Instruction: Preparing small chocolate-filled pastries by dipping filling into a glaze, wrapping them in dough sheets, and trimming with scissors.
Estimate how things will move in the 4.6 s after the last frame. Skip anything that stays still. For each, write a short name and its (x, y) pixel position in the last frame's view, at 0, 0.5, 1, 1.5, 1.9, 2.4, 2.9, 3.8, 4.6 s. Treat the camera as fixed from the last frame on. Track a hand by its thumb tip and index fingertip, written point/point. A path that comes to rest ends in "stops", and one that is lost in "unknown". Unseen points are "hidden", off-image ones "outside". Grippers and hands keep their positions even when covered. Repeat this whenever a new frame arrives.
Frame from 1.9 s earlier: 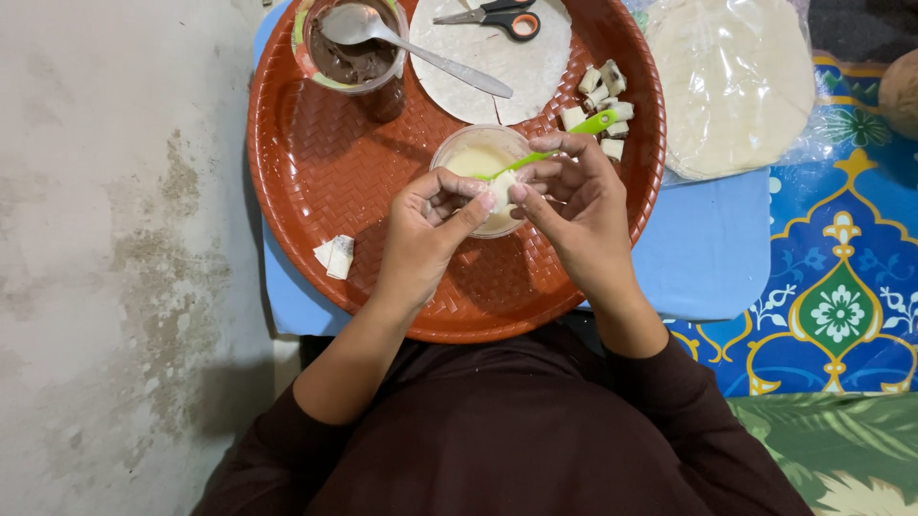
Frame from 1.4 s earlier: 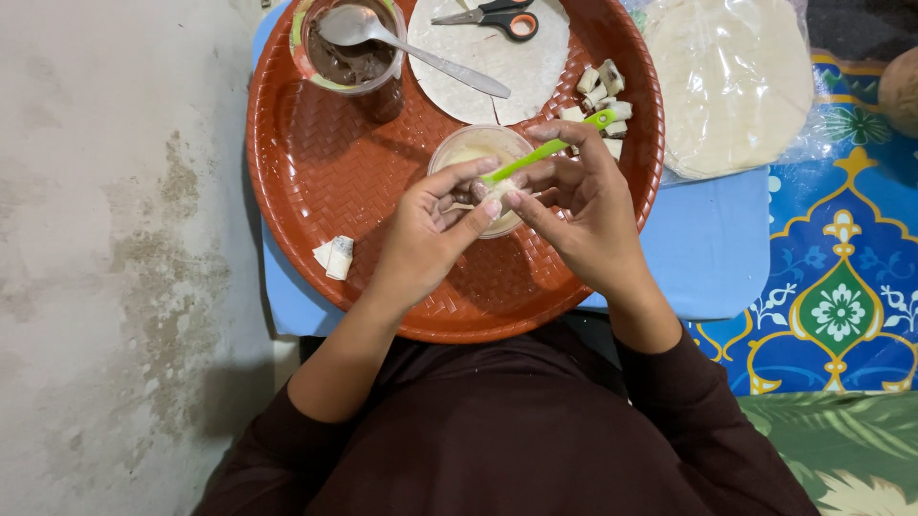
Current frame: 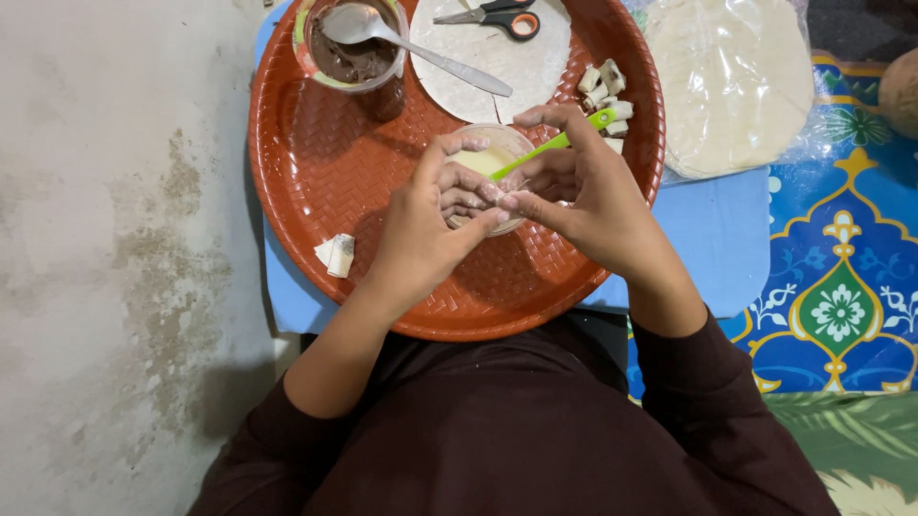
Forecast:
small chocolate-filled pastry: (505, 198) (503, 200) (507, 196) (506, 199) (470, 218) (428, 218) (482, 199) (495, 211) (498, 208)
left hand: (504, 216)/(474, 144) (490, 208)/(457, 133) (495, 198)/(460, 140) (493, 210)/(470, 145) (487, 216)/(487, 187) (413, 218)/(469, 156) (460, 201)/(440, 146) (485, 205)/(461, 171) (491, 205)/(460, 154)
right hand: (503, 205)/(520, 121) (511, 197)/(524, 120) (521, 183)/(550, 120) (510, 217)/(533, 111) (549, 169)/(551, 125) (581, 194)/(618, 135) (532, 248)/(553, 209) (494, 217)/(528, 162) (514, 201)/(549, 148)

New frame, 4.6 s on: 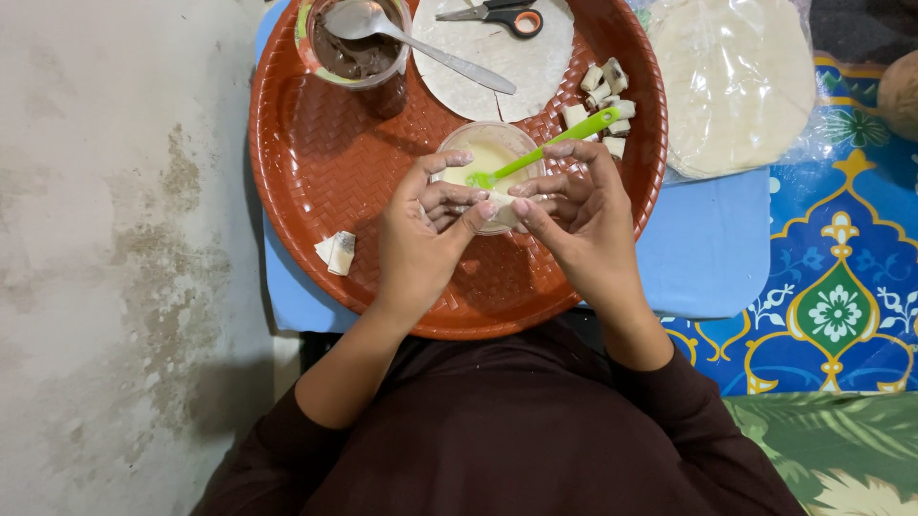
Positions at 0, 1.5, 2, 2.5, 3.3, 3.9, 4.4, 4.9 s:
small chocolate-filled pastry: (501, 209) (600, 207) (600, 207) (605, 185) stops
small chocolate-filled pastry: hidden hidden hidden hidden hidden hidden (627, 65) (542, 172)
small rolled pastry piece: (584, 143) (584, 143) (584, 143) (584, 143) (585, 152) (587, 167) stops
left hand: (494, 206)/(464, 155) (435, 181)/(431, 142) (409, 159)/(396, 132) (388, 145)/(386, 129) (394, 156)/(389, 132) (396, 154)/(389, 135) (404, 156)/(395, 135) (544, 211)/(534, 146)
right hand: (518, 202)/(553, 150) (594, 110)/(604, 47) (613, 117)/(619, 71) (599, 207)/(594, 158) (596, 143)/(585, 106) (607, 137)/(591, 103) (621, 72)/(648, 27) (552, 175)/(581, 181)

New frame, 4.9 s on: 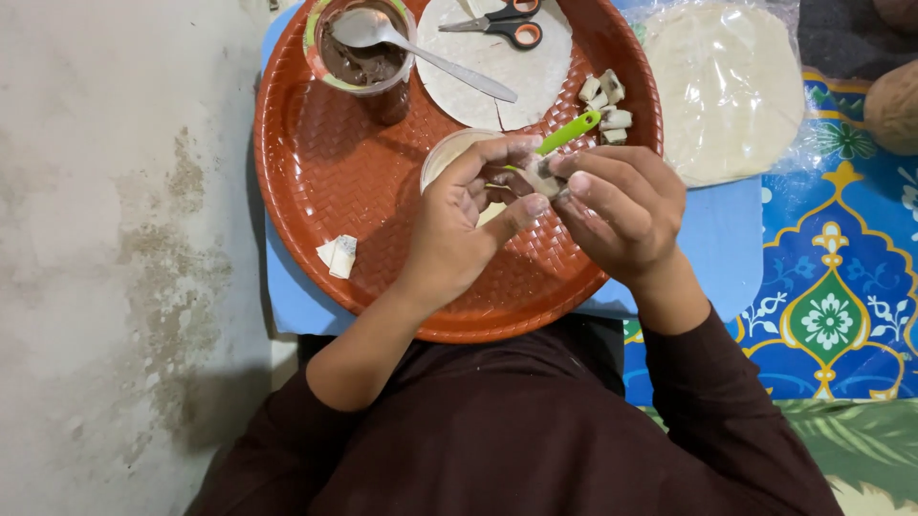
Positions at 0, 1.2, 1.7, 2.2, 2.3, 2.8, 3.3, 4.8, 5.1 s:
green silicone brush: (552, 142) (552, 142) (552, 142) (552, 142) (552, 142) (552, 142) (552, 142) (602, 166) (590, 175)
small chocolate-filled pastry: (542, 175) (502, 191) (489, 203) (489, 205) (490, 204) (484, 209) (464, 207) (462, 182) (471, 186)
small dough strip: hidden hidden hidden hidden hidden (504, 224) (567, 230) (580, 218) (580, 218)
left hand: (544, 213)/(535, 149) (482, 193)/(497, 171) (468, 203)/(489, 187) (470, 206)/(491, 191) (472, 207)/(493, 192) (466, 210)/(489, 194) (445, 204)/(467, 183) (448, 185)/(458, 159) (457, 183)/(465, 155)
right hand: (552, 178)/(581, 184) (520, 206)/(509, 215) (520, 215)/(506, 223) (513, 223)/(497, 227) (512, 221)/(499, 225) (522, 220)/(515, 227) (584, 227)/(584, 223) (676, 163)/(671, 161) (655, 171)/(655, 167)

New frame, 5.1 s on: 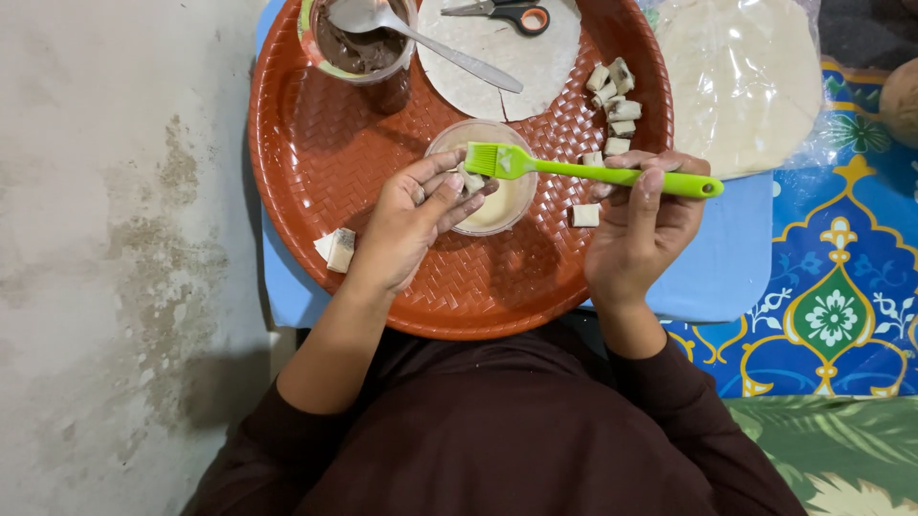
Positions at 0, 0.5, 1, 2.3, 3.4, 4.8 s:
green silicone brush: (594, 172) (599, 182) (609, 183) (552, 162) stops
small chocolate-filled pastry: (470, 181) (469, 179) (469, 180) (481, 187) (499, 199) (498, 198)
left hand: (457, 177)/(465, 148) (457, 183)/(466, 155) (458, 183)/(469, 156) (470, 186)/(462, 128) (489, 197)/(473, 119) (488, 193)/(477, 120)
right hand: (662, 167)/(661, 164) (660, 179)/(661, 173) (677, 182)/(674, 173) (536, 177)/(524, 146) (511, 188)/(509, 190) (499, 207)/(519, 196)

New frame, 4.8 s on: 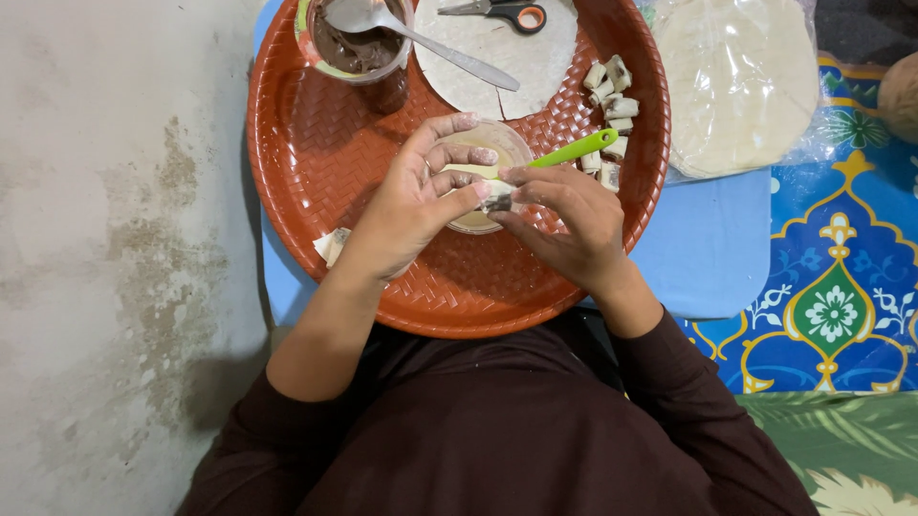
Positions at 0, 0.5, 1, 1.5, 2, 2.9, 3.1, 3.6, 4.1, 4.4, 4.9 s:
small chocolate-filled pastry: (496, 196) (498, 197) (498, 199) (497, 199) (648, 170) hidden hidden hidden (584, 208) stops
left hand: (485, 192)/(474, 118) (486, 190)/(472, 116) (488, 189)/(475, 111) (481, 200)/(472, 111) (410, 154)/(384, 101) (410, 154)/(390, 107) (411, 157)/(392, 105) (411, 153)/(397, 109) (412, 154)/(402, 113) stops
right hand: (497, 205)/(517, 194) (496, 207)/(517, 183) (495, 210)/(519, 177) (503, 206)/(504, 194) (634, 193)/(686, 132) (586, 226)/(595, 211) (586, 211)/(597, 211) (587, 205)/(598, 204) (582, 214)/(593, 195) (596, 225)/(592, 199) (593, 226)/(594, 200)

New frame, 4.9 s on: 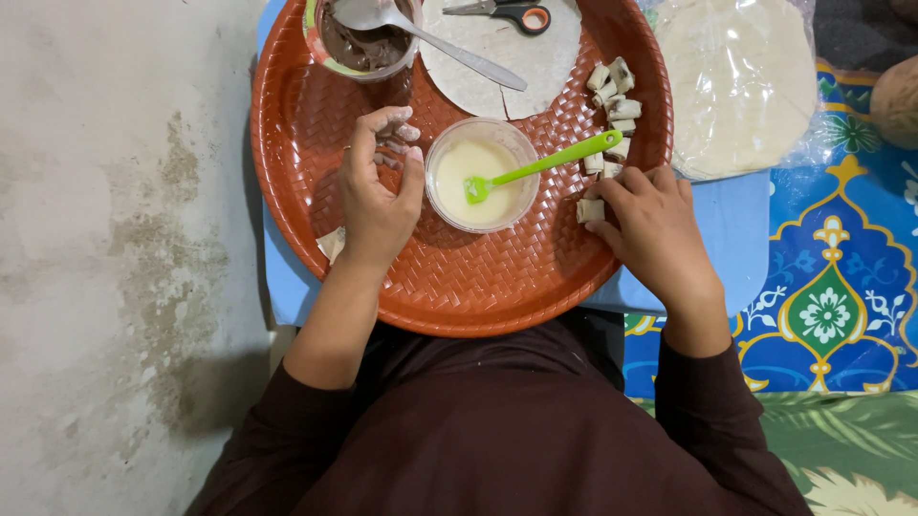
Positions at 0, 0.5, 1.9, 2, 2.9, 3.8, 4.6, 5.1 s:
green silicone brush: (546, 162) (546, 162) (469, 136) (446, 135) (390, 122) stops
clear plastic cup of glaze: (482, 175) (482, 175) (410, 158) (390, 158) (336, 150) stops
black and orange scissors: (506, 10) (506, 10) (506, 10) (483, 4) (488, 64) (514, 65) stops
round cut dough sheet: (501, 52) (501, 52) (501, 52) (477, 51) (466, 97) (493, 90) stops
folded dough scrap: (331, 244) (331, 244) (331, 244) (331, 244) hidden (452, 198) (484, 212) (491, 216)
left hand: (416, 151)/(409, 114) (414, 153)/(408, 116) (348, 153)/(345, 156) (327, 156)/(327, 159) (351, 242)/(339, 223) (455, 223)/(451, 213) (462, 240)/(472, 205) (469, 219)/(472, 211)
right hand: (596, 225)/(597, 200) (588, 224)/(596, 193) (544, 48)/(535, 24) (539, 32)/outside (506, 102)/(503, 52) (481, 153)/(484, 146) (504, 216)/(512, 168) (505, 234)/(523, 175)

